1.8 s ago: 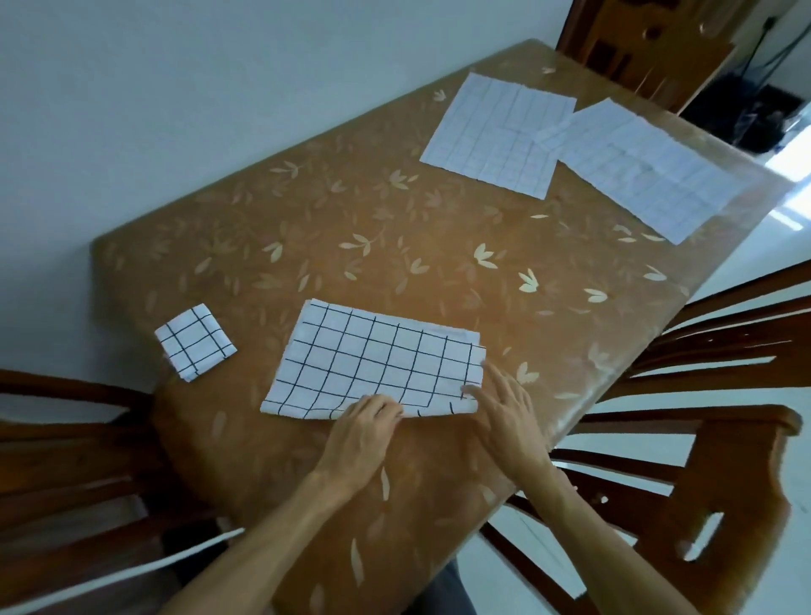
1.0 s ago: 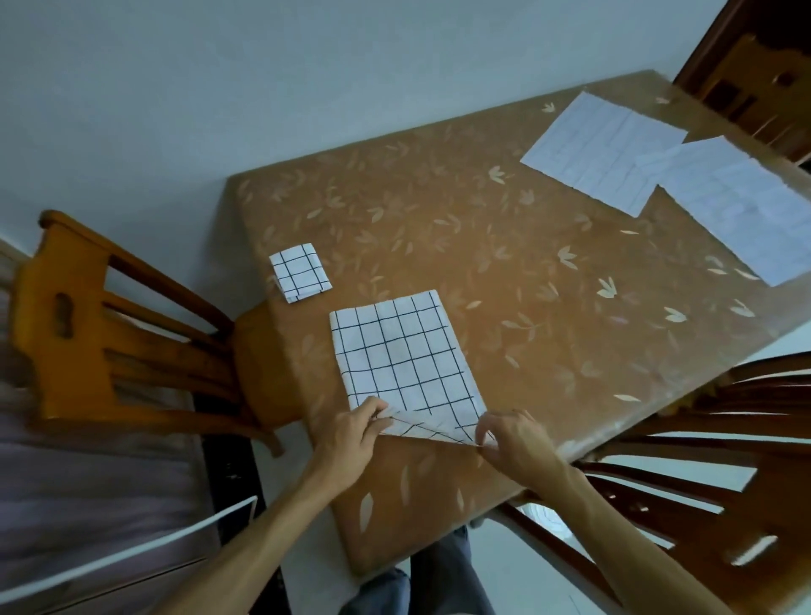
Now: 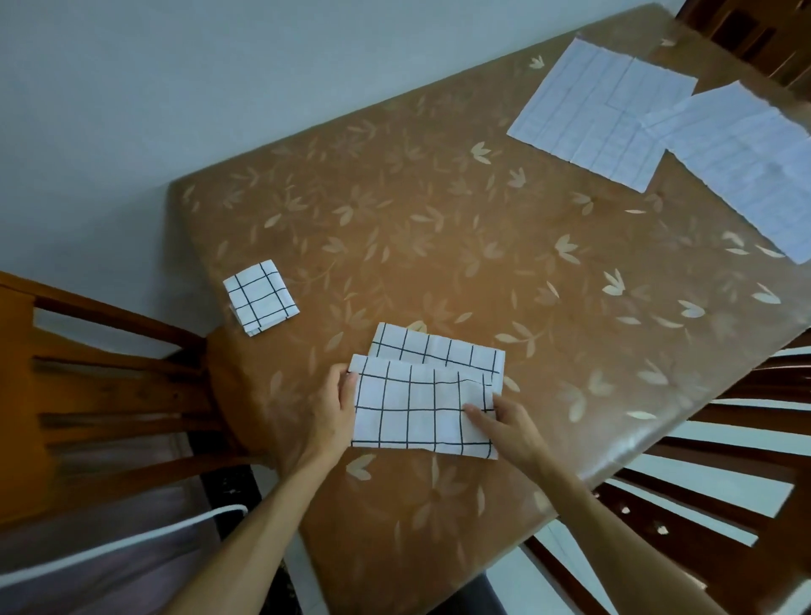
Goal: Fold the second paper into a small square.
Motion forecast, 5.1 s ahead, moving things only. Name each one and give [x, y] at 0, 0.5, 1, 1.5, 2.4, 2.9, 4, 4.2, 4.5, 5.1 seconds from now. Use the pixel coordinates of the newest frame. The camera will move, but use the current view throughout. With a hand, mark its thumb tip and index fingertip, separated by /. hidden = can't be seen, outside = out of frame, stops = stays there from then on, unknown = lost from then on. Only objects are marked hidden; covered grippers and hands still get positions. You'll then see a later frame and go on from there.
white black-grid cloth napkin: [426, 396] [448, 373] [443, 371] [441, 376] [442, 378] [439, 377] [478, 334] [477, 343] [467, 352] [460, 343]
left hand: [354, 371]/[358, 375] [393, 383]/[389, 384] [383, 394]/[382, 394] [380, 390]/[367, 400] [425, 389]/[430, 350] [419, 384]/[404, 339] [459, 339]/[459, 349] [435, 307]/[446, 314] [425, 328]/[418, 330] [423, 359]/[418, 328]
right hand: [467, 404]/[465, 404] [498, 377]/[495, 375] [496, 356]/[502, 351] [498, 361]/[510, 357] [470, 375]/[468, 344] [473, 375]/[487, 339] [540, 331]/[527, 334] [514, 346]/[504, 338] [499, 347]/[492, 337] [499, 362]/[497, 333]

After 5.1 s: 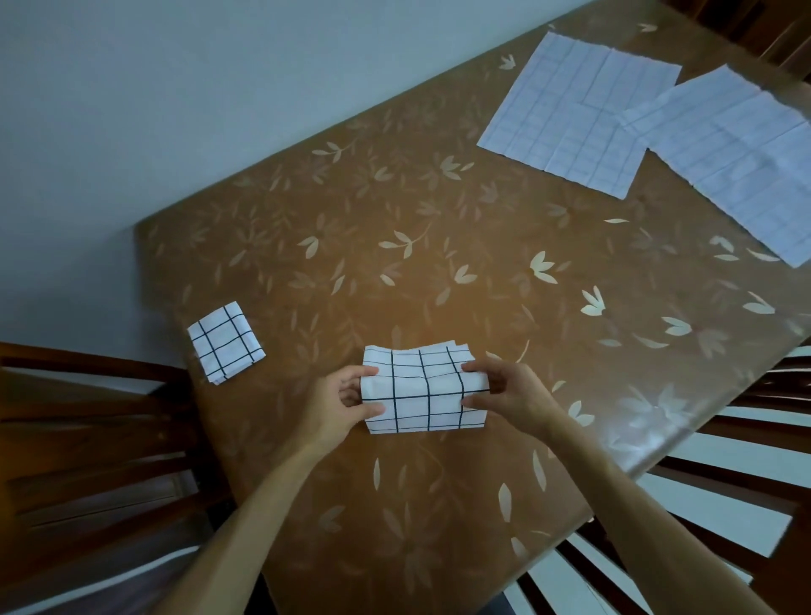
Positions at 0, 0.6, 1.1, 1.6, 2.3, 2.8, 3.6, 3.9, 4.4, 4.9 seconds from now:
white black-grid cloth napkin: [423, 388] [435, 391] [438, 375] [436, 380] [432, 366] [448, 360] [580, 390] [585, 387] [575, 389] [576, 385]
left hand: [384, 410]/[378, 374] [422, 390]/[416, 386] [425, 380]/[420, 367] [423, 366]/[419, 365] [384, 359]/[403, 357] [438, 361]/[426, 329] [573, 396]/[556, 355] [562, 405]/[563, 378] [558, 423]/[551, 374] [564, 427]/[546, 381]
right hand: [465, 407]/[463, 373] [442, 381]/[443, 376] [460, 367]/[452, 371] [447, 352]/[449, 365] [464, 351]/[448, 352] [465, 347]/[467, 344] [602, 366]/[604, 366] [566, 400]/[572, 359] [586, 377]/[600, 348] [595, 381]/[605, 350]

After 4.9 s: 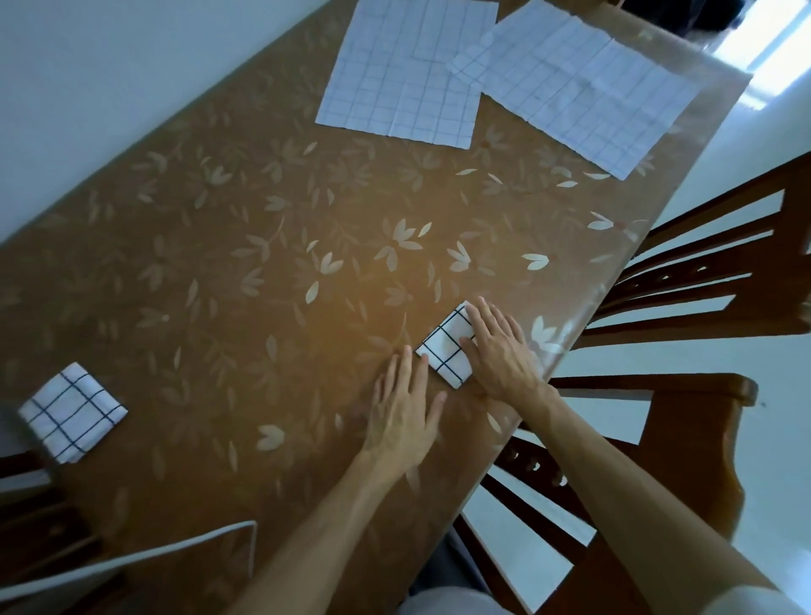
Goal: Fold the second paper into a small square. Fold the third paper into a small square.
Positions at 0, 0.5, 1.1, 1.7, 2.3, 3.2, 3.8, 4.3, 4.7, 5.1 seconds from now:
white black-grid cloth napkin: [452, 345] [452, 345] [452, 345] [452, 345] [449, 345] [439, 373] stops
left hand: [442, 391]/[421, 350] [416, 465]/[390, 422] [475, 521]/[438, 472] [529, 455]/[490, 417] [479, 375]/[452, 367] [515, 360]/[489, 346] outside/[779, 141] [785, 78]/[753, 64] [671, 108]/[643, 108] [644, 138]/[628, 149]
right hand: [467, 336]/[472, 303] [507, 408]/[505, 397] [578, 458]/[560, 419] [574, 375]/[545, 352] [494, 344]/[477, 327] [582, 305]/[555, 279] outside outside [750, 59]/[728, 48] [705, 84]/[692, 71]

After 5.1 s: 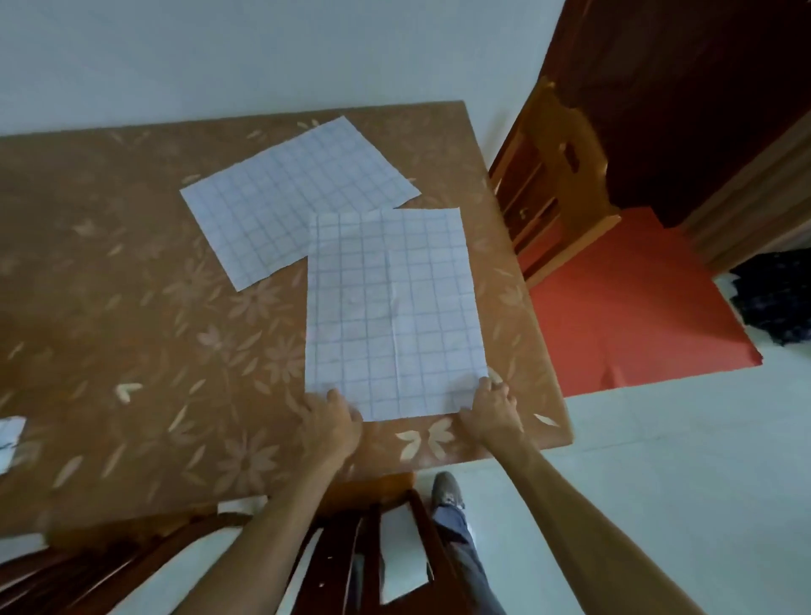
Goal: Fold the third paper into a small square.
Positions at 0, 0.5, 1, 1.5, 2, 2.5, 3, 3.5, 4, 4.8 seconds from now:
white black-grid cloth napkin: [392, 311] [395, 314] [406, 348] [419, 390] [423, 361] [417, 342] [415, 342] [413, 339] stops
left hand: [353, 406]/[339, 404] [342, 418]/[348, 414] [354, 461]/[348, 457] [419, 512]/[374, 457] [348, 416]/[349, 405] [336, 330]/[338, 342] [336, 315]/[334, 329] [351, 301]/[327, 292] [411, 345]/[393, 315] [463, 391]/[458, 372]
right hand: [467, 407]/[485, 383] [476, 400]/[482, 366] [513, 431]/[494, 418] [508, 461]/[508, 463] [523, 364]/[524, 362] [473, 287]/[478, 291] [465, 278]/[470, 274] [462, 284]/[469, 264] [428, 340]/[429, 311] [477, 334]/[477, 315]

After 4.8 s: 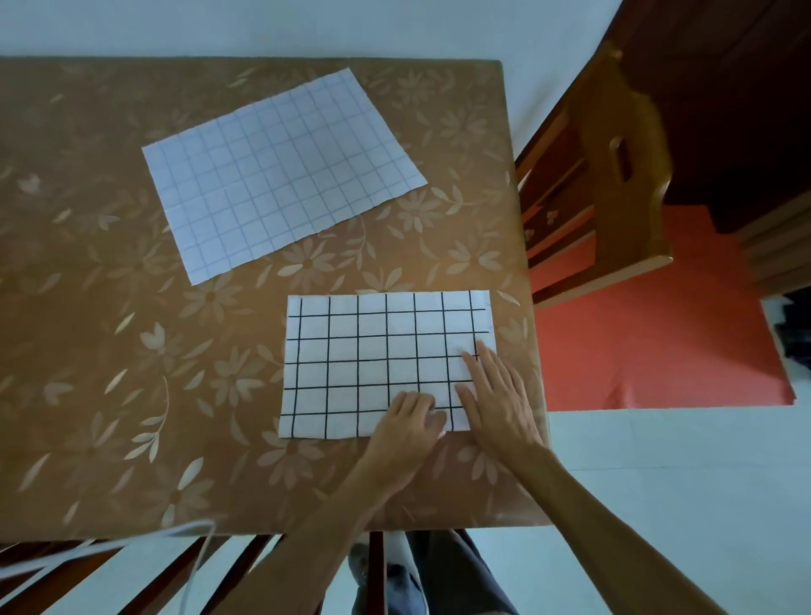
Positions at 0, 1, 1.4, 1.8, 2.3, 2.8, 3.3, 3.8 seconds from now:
white black-grid cloth napkin: [387, 364] [389, 365] [391, 367] [371, 371] [326, 364] [336, 358] [336, 359] [333, 365]
left hand: [438, 440]/[435, 418] [449, 458]/[451, 429] [459, 439]/[458, 434] [464, 426]/[446, 402] [298, 409]/[309, 429] [309, 410]/[303, 412] [324, 421]/[300, 384] [334, 427]/[316, 388]
right hand: [462, 383]/[468, 353] [505, 398]/[513, 393] [497, 400]/[512, 407] [450, 393]/[447, 397] [300, 400]/[302, 388] [356, 425]/[353, 388] [355, 444]/[354, 389] [354, 356]/[362, 314]

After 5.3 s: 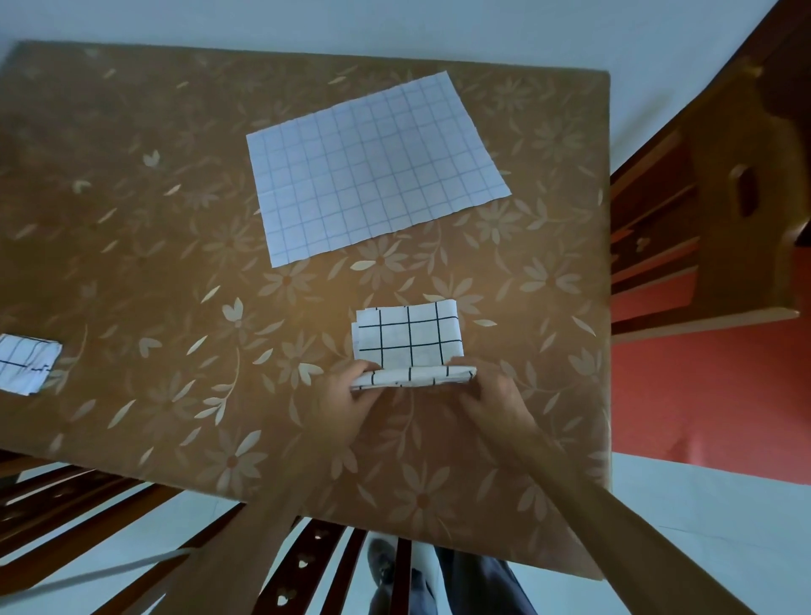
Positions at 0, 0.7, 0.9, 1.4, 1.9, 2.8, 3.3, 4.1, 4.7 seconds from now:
white black-grid cloth napkin: [409, 347] [412, 337] [411, 337] [412, 339] [419, 337] [430, 326] [425, 356] [372, 411] [335, 416]
left hand: [384, 379]/[380, 377] [377, 345]/[370, 336] [380, 341]/[358, 316] [400, 369]/[402, 329] [407, 319]/[393, 312] [433, 304]/[432, 301] [404, 366]/[406, 338] [360, 415]/[349, 376] [332, 437]/[294, 391]
right hand: [452, 385]/[445, 371] [457, 329]/[467, 316] [462, 332]/[470, 310] [425, 355]/[423, 324] [453, 341]/[475, 303] [446, 334]/[458, 330] [456, 358]/[443, 341] [391, 387]/[386, 361] [331, 447]/[331, 411]

